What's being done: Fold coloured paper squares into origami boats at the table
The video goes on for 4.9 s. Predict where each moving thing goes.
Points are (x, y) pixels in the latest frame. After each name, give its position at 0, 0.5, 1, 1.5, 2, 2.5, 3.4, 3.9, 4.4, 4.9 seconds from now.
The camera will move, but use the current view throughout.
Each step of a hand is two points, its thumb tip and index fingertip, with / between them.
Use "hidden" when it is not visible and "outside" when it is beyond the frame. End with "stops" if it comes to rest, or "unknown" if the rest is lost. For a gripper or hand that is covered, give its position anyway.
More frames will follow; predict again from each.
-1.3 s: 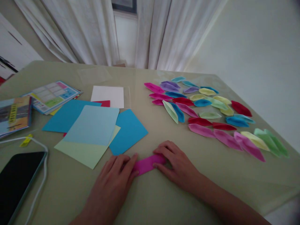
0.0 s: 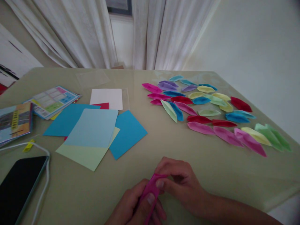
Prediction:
magenta origami paper sheet: (151, 193) (156, 184) (155, 166) (157, 156) (151, 159) (146, 160) (149, 153) (148, 150) stops
right hand: (156, 182)/(154, 183) (166, 160)/(161, 170) (168, 152)/(165, 156) (172, 146)/(169, 154) (162, 156)/(160, 150) (159, 159)/(155, 150) (160, 165)/(156, 165) (155, 169)/(155, 169) (156, 166)/(157, 168) (156, 164)/(157, 166)

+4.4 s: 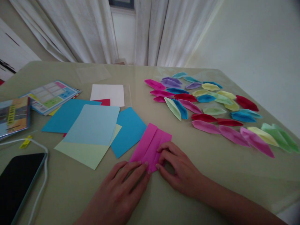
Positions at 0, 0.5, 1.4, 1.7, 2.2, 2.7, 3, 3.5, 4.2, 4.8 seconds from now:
magenta origami paper sheet: (151, 148) (151, 148) (152, 148) (152, 149) (145, 153) stops
left hand: (136, 183)/(152, 175) (141, 190)/(151, 176) (149, 193)/(154, 174) (147, 188)/(150, 175) (129, 171)/(139, 159) (146, 177)/(150, 174) (145, 186)/(151, 177) (146, 191)/(150, 180) (148, 195)/(150, 181) (149, 193)/(152, 179)
right hand: (159, 166)/(160, 167) (159, 163)/(161, 166) (165, 183)/(160, 170) (166, 168)/(170, 169) (161, 170)/(161, 168) (158, 171)/(157, 172) (160, 179)/(161, 180) (160, 181)/(158, 181) (159, 184)/(155, 180) (159, 179)/(160, 180)

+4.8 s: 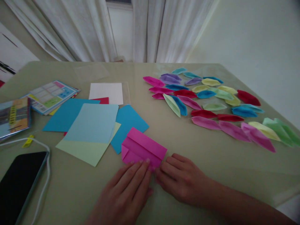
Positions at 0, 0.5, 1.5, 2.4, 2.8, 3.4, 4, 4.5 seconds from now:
magenta origami paper sheet: (143, 151) (134, 161) (134, 165) stops
left hand: (148, 188)/(151, 175) (143, 181)/(147, 176) (125, 194)/(155, 174) (138, 203)/(161, 183) (137, 201)/(160, 186) (131, 197)/(159, 181) stops
right hand: (158, 174)/(159, 175) (166, 157)/(157, 156) (161, 172)/(158, 170) (156, 172)/(158, 169) (153, 172)/(157, 168) (156, 172)/(158, 168) (156, 169)/(158, 168) (156, 169)/(158, 167)

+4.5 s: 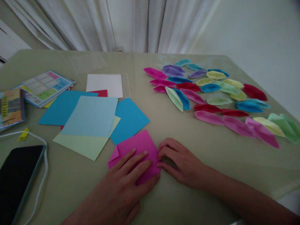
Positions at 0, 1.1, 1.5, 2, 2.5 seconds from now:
magenta origami paper sheet: (135, 161) (135, 161) (135, 161) (135, 156) (143, 150)
left hand: (133, 192)/(159, 175) (145, 198)/(158, 178) (141, 195)/(158, 182) (132, 184)/(152, 175) (141, 173)/(144, 168)
right hand: (157, 163)/(159, 162) (160, 156)/(165, 151) (159, 156)/(164, 151) (159, 168)/(154, 163) (157, 178)/(153, 160)

